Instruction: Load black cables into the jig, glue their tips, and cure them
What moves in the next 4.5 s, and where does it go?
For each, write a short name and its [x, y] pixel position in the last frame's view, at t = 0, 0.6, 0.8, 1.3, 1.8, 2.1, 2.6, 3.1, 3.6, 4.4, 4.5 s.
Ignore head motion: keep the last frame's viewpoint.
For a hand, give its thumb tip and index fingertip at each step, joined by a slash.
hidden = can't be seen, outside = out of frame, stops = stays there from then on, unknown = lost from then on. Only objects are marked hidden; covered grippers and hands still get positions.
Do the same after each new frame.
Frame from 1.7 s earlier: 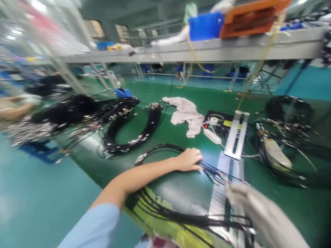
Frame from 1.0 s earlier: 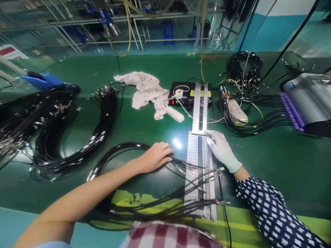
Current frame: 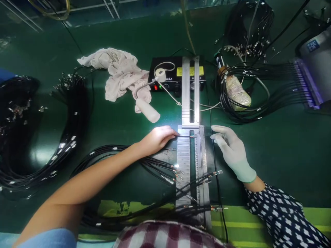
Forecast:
looped bundle of black cables: [90, 156] [101, 151] [102, 150] [103, 151] [88, 162] [77, 170] [88, 163] [91, 161] [91, 160] [80, 168] [80, 168]
left hand: [174, 137]/[178, 137] [172, 134]/[181, 133] [173, 135]/[181, 133] [171, 140]/[180, 134] [171, 140]/[172, 138] [158, 151]/[158, 151] [175, 144]/[180, 142] [176, 144]/[181, 143] [171, 146]/[179, 143] [168, 172]/[167, 173] [171, 164]/[174, 162]
right hand: [216, 135]/[213, 129] [216, 135]/[211, 131] [216, 135]/[211, 131] [215, 136]/[210, 132] [203, 134]/[199, 124] [200, 136]/[196, 127] [208, 132]/[206, 122] [206, 133]/[202, 125] [206, 133]/[201, 126] [207, 177]/[199, 174] [210, 151]/[203, 149]

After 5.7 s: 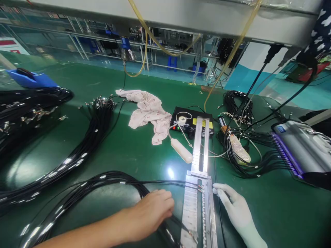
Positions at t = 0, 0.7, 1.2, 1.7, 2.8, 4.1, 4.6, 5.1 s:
looped bundle of black cables: [83, 187] [90, 184] [95, 181] [93, 181] [114, 185] [111, 191] [114, 188] [119, 178]
left hand: [168, 211]/[167, 217] [174, 214]/[169, 216] [170, 209]/[174, 211] [174, 202]/[175, 208] [186, 190]/[190, 190] [183, 209]/[183, 211] [188, 195]/[191, 195] [176, 198]/[188, 195]

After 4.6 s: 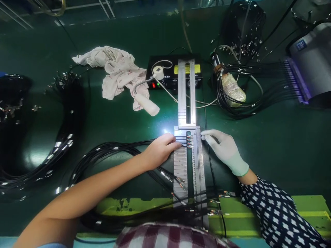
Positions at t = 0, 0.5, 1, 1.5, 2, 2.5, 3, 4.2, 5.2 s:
looped bundle of black cables: [92, 155] [101, 146] [91, 151] [91, 151] [92, 148] [96, 150] [67, 171] [89, 160] [90, 161]
left hand: [176, 146]/[180, 145] [167, 150]/[178, 146] [181, 156]/[191, 145] [183, 157]/[191, 144] [185, 154]/[189, 143] [182, 156]/[184, 148] [156, 167]/[157, 170] [170, 151]/[176, 148] [171, 170]/[175, 160]
right hand: [206, 135]/[201, 135] [207, 136]/[201, 136] [208, 135]/[204, 136] [209, 136]/[204, 135] [209, 136]/[204, 136] [208, 135]/[204, 135] [209, 157]/[203, 150] [212, 140]/[206, 140] [211, 140]/[206, 139]

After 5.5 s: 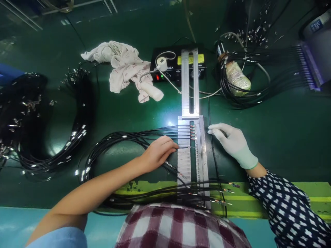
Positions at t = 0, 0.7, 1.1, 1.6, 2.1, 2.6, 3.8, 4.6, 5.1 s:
looped bundle of black cables: [99, 145] [107, 140] [96, 149] [97, 149] [104, 144] [105, 142] [111, 140] [101, 146] [91, 155]
left hand: [174, 151]/[178, 149] [175, 143]/[183, 141] [170, 156]/[177, 149] [171, 147]/[173, 146] [174, 144]/[175, 145] [174, 145]/[176, 146] [173, 147]/[181, 145] [177, 149]/[185, 145] [159, 162]/[161, 160]
right hand: [214, 129]/[208, 128] [214, 129]/[208, 129] [215, 132]/[209, 131] [214, 132]/[208, 132] [214, 132]/[208, 131] [213, 132]/[208, 131] [213, 132]/[207, 132] [213, 130]/[207, 130] [214, 142]/[209, 141]

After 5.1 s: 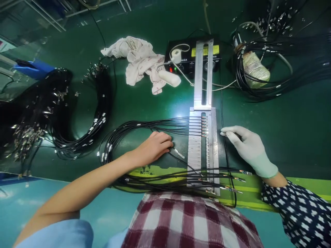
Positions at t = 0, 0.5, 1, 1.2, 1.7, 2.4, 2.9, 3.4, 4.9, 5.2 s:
looped bundle of black cables: [114, 135] [116, 132] [106, 138] [103, 138] [102, 140] [110, 134] [115, 131] [113, 134] [113, 133] [114, 132]
left hand: [171, 148]/[173, 147] [180, 145]/[182, 147] [199, 155]/[201, 151] [192, 148]/[192, 147] [186, 145]/[188, 145] [192, 139]/[197, 139] [185, 142]/[194, 139] [193, 142]/[200, 135] [171, 144]/[173, 142] [183, 143]/[191, 140]
right hand: [228, 133]/[221, 132] [215, 152]/[211, 147] [200, 155]/[206, 153] [200, 155]/[206, 156] [209, 152]/[208, 147] [226, 135]/[221, 136] [226, 134]/[221, 135] [212, 131]/[210, 122] [212, 144]/[209, 141] [216, 134]/[212, 133]

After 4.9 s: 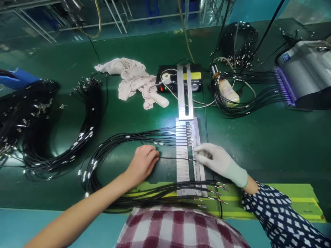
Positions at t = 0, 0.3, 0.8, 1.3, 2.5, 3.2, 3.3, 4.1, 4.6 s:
looped bundle of black cables: [101, 149] [102, 147] [108, 143] [109, 142] [90, 154] [92, 163] [83, 173] [90, 143] [89, 145]
left hand: [160, 157]/[162, 155] [171, 156]/[179, 152] [172, 149]/[178, 145] [169, 151]/[178, 148] [181, 143]/[179, 132] [153, 199]/[154, 192] [153, 199]/[153, 189] [94, 147]/[94, 140] [97, 152]/[91, 141]
right hand: [198, 155]/[195, 153] [201, 146]/[198, 145] [201, 146]/[198, 146] [201, 146]/[198, 146] [200, 142]/[195, 138] stops

